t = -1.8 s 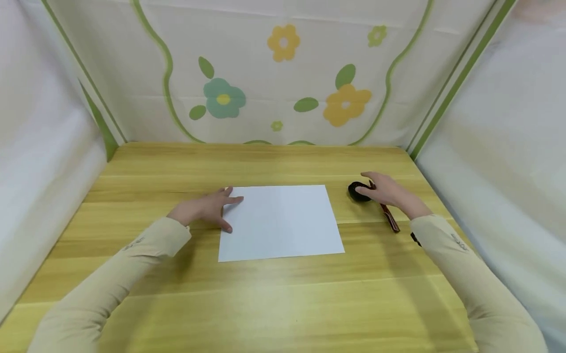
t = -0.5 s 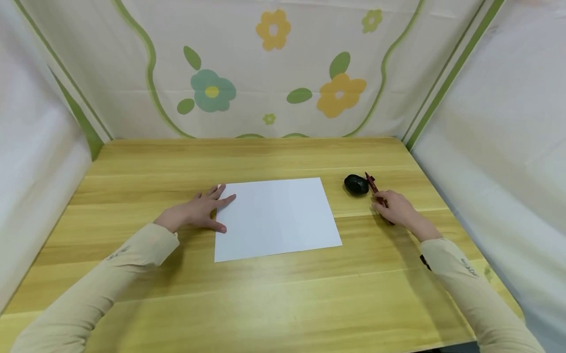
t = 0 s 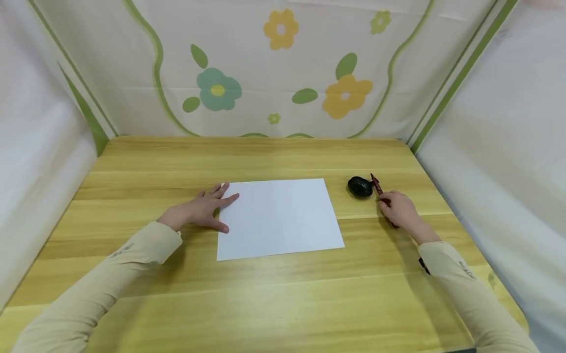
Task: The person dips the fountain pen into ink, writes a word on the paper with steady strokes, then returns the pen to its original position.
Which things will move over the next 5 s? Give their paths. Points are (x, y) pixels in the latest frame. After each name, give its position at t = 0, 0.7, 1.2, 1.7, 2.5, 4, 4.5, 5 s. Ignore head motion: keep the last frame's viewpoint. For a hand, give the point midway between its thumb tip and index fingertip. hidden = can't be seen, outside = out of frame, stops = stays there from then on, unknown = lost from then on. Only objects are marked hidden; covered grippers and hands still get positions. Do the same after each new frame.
dark red fountain pen: (383, 198) (382, 194) (389, 189) (402, 178) (391, 184) (281, 179) (272, 180) (274, 180)
right hand: (380, 200) (381, 188) (384, 184) (389, 177) (378, 181) (269, 180) (261, 183) (262, 184)

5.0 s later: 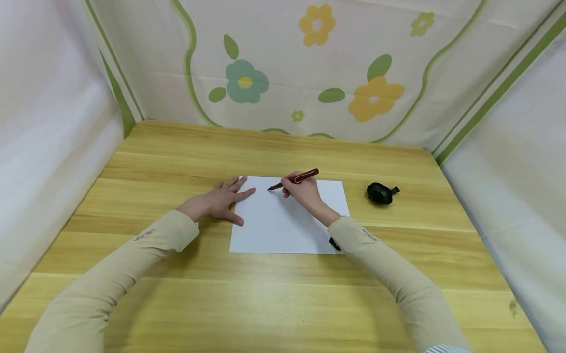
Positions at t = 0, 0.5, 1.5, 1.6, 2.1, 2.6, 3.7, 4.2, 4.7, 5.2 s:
dark red fountain pen: (294, 179) (297, 179) (303, 179) (303, 179) (307, 180) (310, 181) (314, 181) (318, 181) (320, 181) (324, 181)
right hand: (281, 181) (284, 181) (291, 180) (292, 181) (295, 181) (298, 181) (303, 182) (307, 182) (309, 182) (313, 182)

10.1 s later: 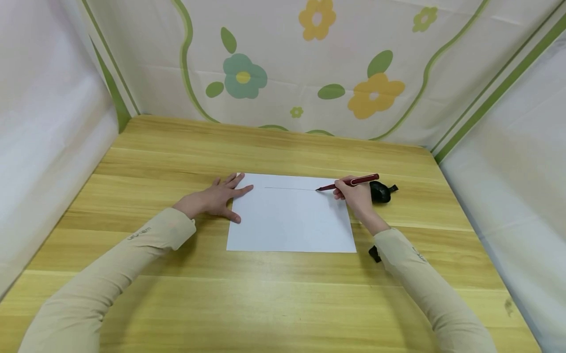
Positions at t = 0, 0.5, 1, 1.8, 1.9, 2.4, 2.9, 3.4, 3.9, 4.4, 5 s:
dark red fountain pen: hidden (351, 183) (355, 183) (357, 184) (358, 184) (362, 185) (365, 185) (367, 185) (369, 185) (372, 186) (375, 187)

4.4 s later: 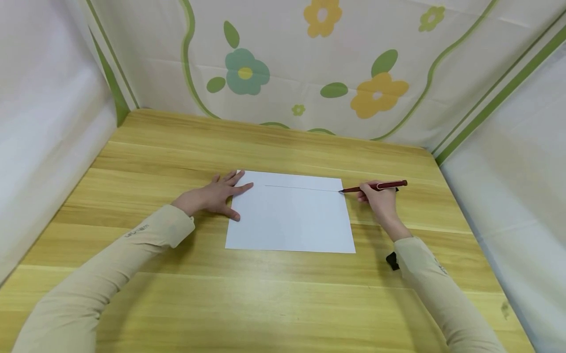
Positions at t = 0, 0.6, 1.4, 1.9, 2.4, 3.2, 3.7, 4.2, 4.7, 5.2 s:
dark red fountain pen: (374, 187) (376, 188) (333, 171) (322, 171) (322, 171) (323, 174) (323, 176) (324, 177) stops
right hand: (362, 185) (365, 186) (322, 169) (311, 170) (311, 171) (312, 174) (312, 176) (313, 178) stops

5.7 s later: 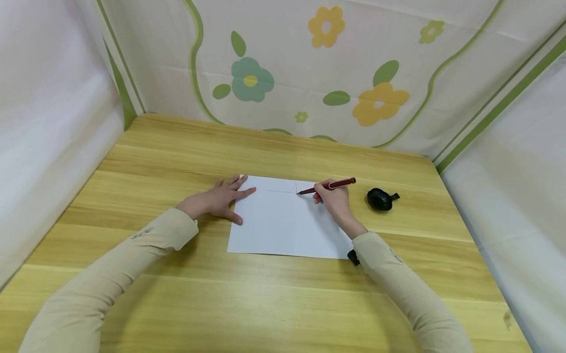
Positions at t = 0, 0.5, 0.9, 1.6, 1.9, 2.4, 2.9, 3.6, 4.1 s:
dark red fountain pen: (327, 186) (327, 189) (327, 190) (327, 193) (327, 194) (326, 195) (326, 197) (325, 199) (324, 201)
right hand: (316, 187) (316, 189) (316, 190) (316, 194) (315, 195) (315, 196) (314, 198) (314, 201) (313, 204)

